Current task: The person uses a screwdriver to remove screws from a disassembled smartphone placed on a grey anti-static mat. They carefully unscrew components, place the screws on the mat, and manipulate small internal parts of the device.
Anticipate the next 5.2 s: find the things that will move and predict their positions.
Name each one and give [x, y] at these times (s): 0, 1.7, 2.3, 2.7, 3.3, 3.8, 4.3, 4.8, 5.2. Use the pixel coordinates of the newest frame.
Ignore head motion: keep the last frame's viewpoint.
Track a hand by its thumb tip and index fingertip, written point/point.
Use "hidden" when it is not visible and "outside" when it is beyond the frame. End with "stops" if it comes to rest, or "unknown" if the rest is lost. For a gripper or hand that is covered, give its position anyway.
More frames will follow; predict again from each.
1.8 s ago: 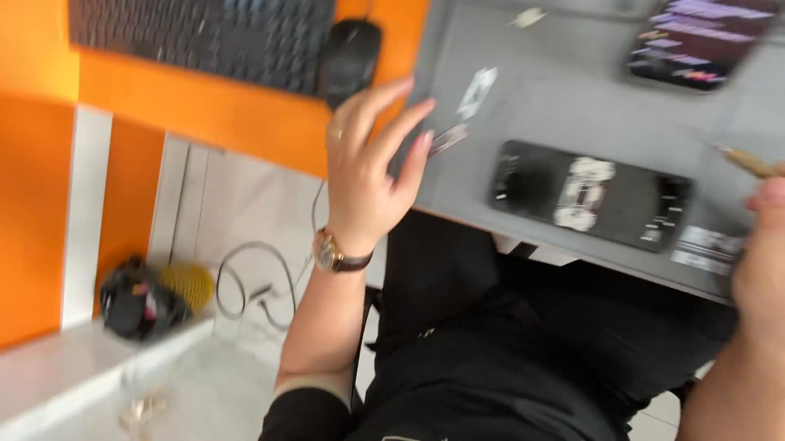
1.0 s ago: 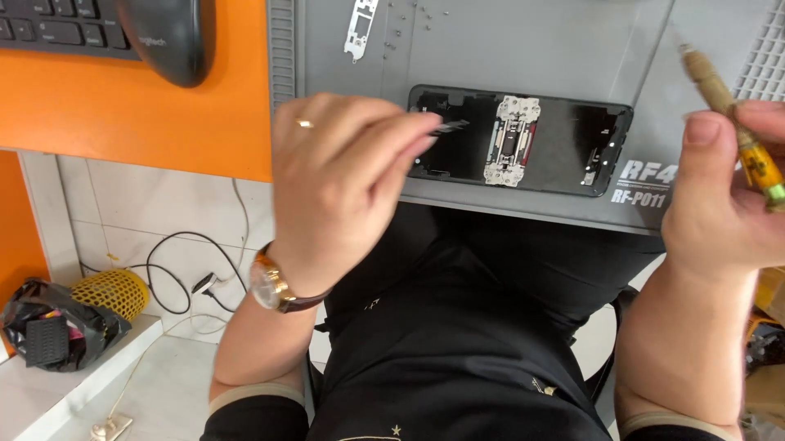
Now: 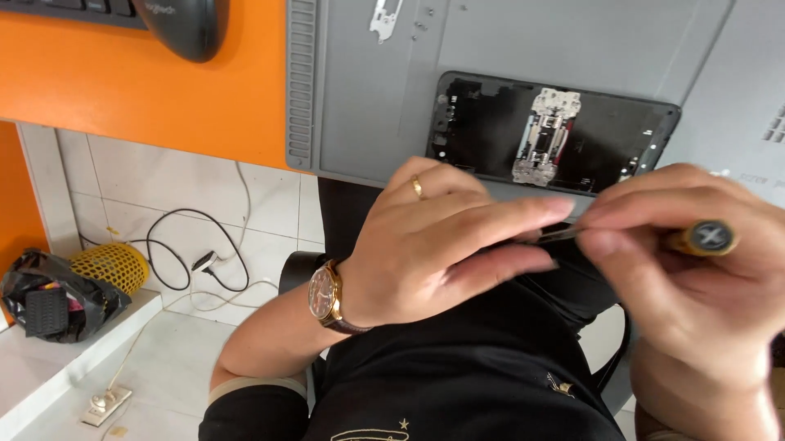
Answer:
gold and yellow precision screwdriver: [697, 239] hidden hidden hidden [653, 119] [602, 121] [577, 124] [572, 128] [647, 110]
silver metal hinge cover plate: [558, 234] hidden hidden [674, 149] [567, 127] [542, 130] [533, 133] [529, 135] [563, 120]
left hand: [547, 259]/[550, 200] [458, 128]/[490, 126] [481, 107]/[490, 121] [482, 106]/[489, 119] [479, 107]/[494, 116] [488, 108]/[497, 116] stops

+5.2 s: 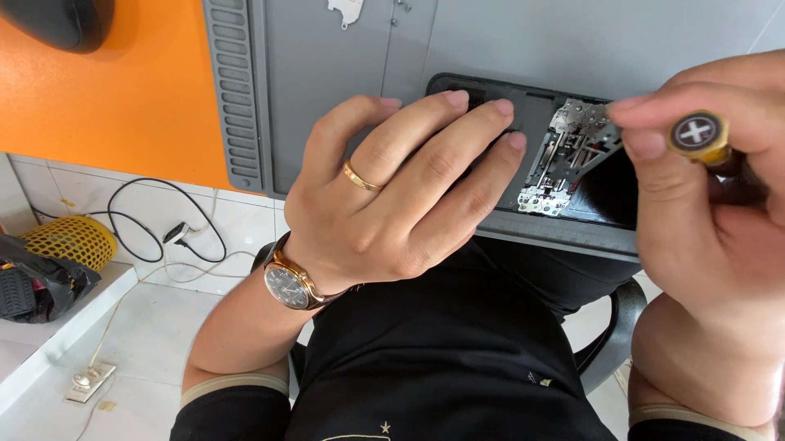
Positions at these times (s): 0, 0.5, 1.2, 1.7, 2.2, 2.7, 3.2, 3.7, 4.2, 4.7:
gold and yellow precision screwdriver: [709, 143] [628, 157] [766, 107] [751, 113] [631, 158] [675, 153] outside [764, 145] [745, 144] [642, 177]
silver metal hinge cover plate: [596, 148] [553, 167] [622, 150] [611, 154] [558, 171] [562, 154] [563, 150] [568, 155] [566, 150] [559, 154]
left hand: [501, 134]/[511, 145] [503, 139]/[513, 144] [500, 134]/[510, 145] [502, 133]/[511, 143] [503, 139]/[514, 145] [525, 177]/[554, 159] [515, 210]/[552, 156] [529, 217]/[565, 152] [532, 238]/[546, 152] [530, 227]/[544, 160]
right hand: [619, 114]/[596, 112] [601, 117]/[580, 120] [613, 121]/[593, 124] [615, 120]/[599, 126] [608, 119]/[585, 126] [631, 111]/[595, 95] [722, 128]/[669, 90] [703, 119]/[652, 96] [686, 121]/[652, 94] [629, 100]/[590, 114]

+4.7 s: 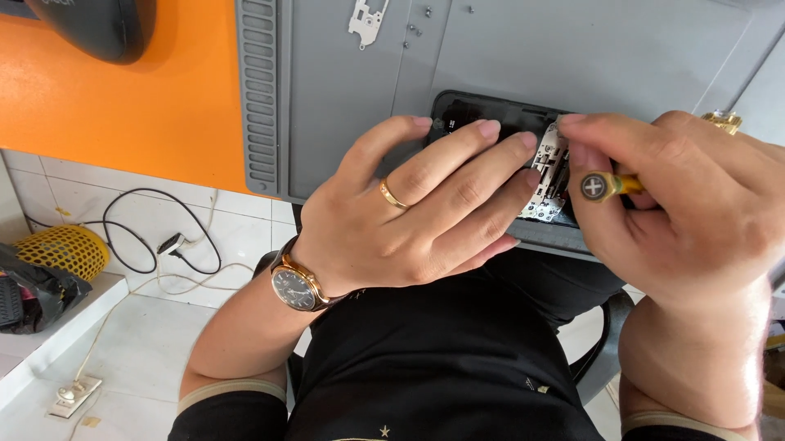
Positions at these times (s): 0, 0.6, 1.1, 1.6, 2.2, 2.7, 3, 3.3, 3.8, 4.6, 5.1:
gold and yellow precision screwdriver: [619, 185] [658, 173] [743, 186] [685, 35] [632, 51] outside [771, 101] [759, 99] [735, 249] [676, 274] [662, 272]
left hand: [520, 227]/[532, 168] [519, 218]/[532, 170] [512, 242]/[514, 191] [509, 219]/[504, 178] [507, 222]/[512, 190] [518, 242]/[532, 187] [525, 248]/[543, 189] [524, 244]/[544, 186] [524, 209]/[501, 184] [504, 182]/[500, 199] [500, 177]/[498, 198]
right hand: [606, 117]/[572, 129] [613, 124]/[594, 119] [745, 327]/[772, 121] [768, 39]/[702, 11] [630, 63]/[638, 5] outside/[784, 96] [763, 75]/[748, 73] [750, 74]/[734, 76] [751, 257]/[698, 208] [685, 301]/[679, 248] [662, 290]/[656, 237]

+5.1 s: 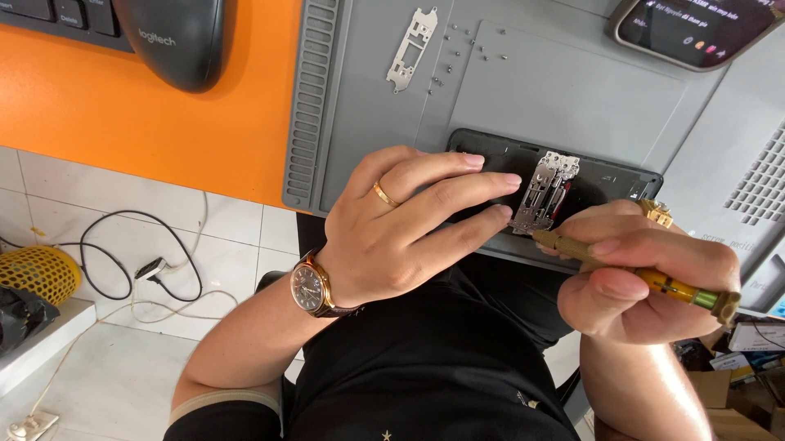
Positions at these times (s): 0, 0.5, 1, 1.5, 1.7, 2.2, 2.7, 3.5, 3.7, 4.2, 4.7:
gold and yellow precision screwdriver: [628, 271] [630, 280] [620, 274] [628, 286] [620, 278] [611, 268] [584, 240] [598, 247] [577, 234] [594, 94] [575, 81]
left hand: [502, 195]/[500, 212] [500, 199]/[498, 218] [501, 200]/[495, 214] [537, 258]/[535, 183] [537, 256]/[533, 185] [523, 257]/[524, 197] [509, 243]/[514, 201] [511, 241]/[513, 197] [512, 242]/[515, 194] [522, 238]/[526, 189] [519, 238]/[524, 189]
right hand: [629, 282]/[622, 246] [628, 292]/[629, 257] [613, 281]/[613, 250] [620, 287]/[632, 263] [602, 278]/[610, 252] [632, 252]/[557, 249] [542, 258]/[620, 258] [530, 247]/[615, 278] [557, 262]/[605, 244] [534, 96]/[573, 80] [530, 67]/[563, 64]

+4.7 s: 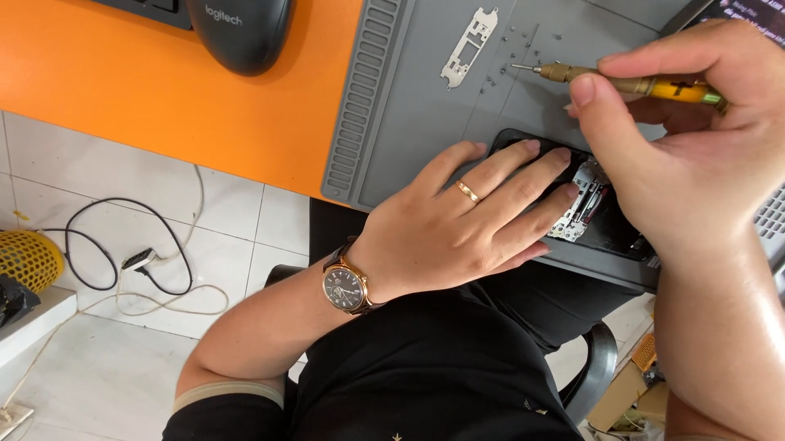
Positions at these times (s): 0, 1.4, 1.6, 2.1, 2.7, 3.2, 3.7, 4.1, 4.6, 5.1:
gold and yellow precision screwdriver: [626, 83] [635, 245] [655, 244] [690, 223] [696, 217] [667, 170] [630, 176] [643, 182] [723, 68] [696, 61]
left hand: [558, 235]/[570, 186] [548, 195]/[536, 198] [549, 193]/[533, 198] [546, 188]/[531, 200] [544, 187]/[530, 199] [545, 197]/[529, 208] [544, 195]/[529, 206] [553, 202]/[537, 209] [550, 192]/[539, 201] [552, 190]/[537, 201]
right hand: [580, 68]/[616, 66] [608, 229]/[641, 239] [626, 224]/[665, 237] [663, 198]/[697, 210] [659, 204]/[676, 200] [617, 180]/[698, 170] [618, 191]/[701, 211] [622, 183]/[713, 221] [693, 61]/[693, 46] [659, 43]/[678, 46]

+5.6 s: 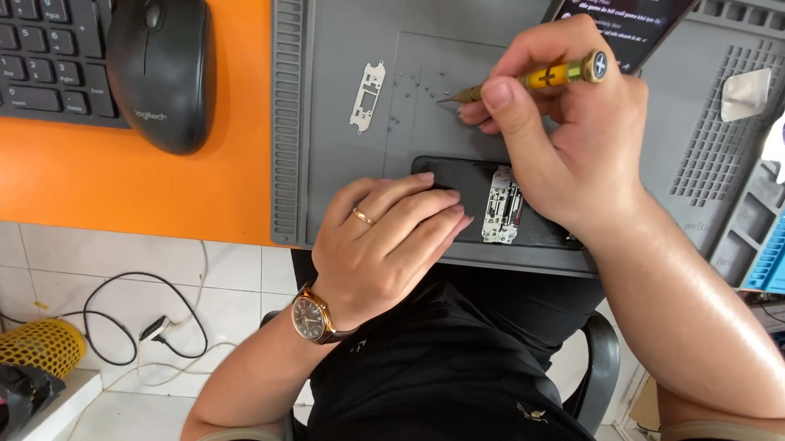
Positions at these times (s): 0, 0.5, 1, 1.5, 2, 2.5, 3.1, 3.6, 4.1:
gold and yellow precision screwdriver: [525, 82] [525, 85] [573, 116] [595, 225] [568, 226] [576, 220] [565, 173] [559, 167] [638, 186]
left hand: [466, 206]/[456, 213] [459, 205]/[447, 217] [459, 212]/[451, 218] [458, 200]/[451, 213] [458, 200]/[453, 214] [457, 200]/[452, 213] [453, 206]/[442, 219] [449, 206]/[441, 217] [458, 207]/[446, 214]
right hand: [493, 70]/[508, 75] [492, 72]/[515, 70] [552, 111]/[559, 89] [578, 224]/[595, 215] [551, 226]/[572, 220] [554, 218]/[572, 202] [535, 185]/[611, 196] [551, 176]/[650, 217] [618, 196]/[629, 175]

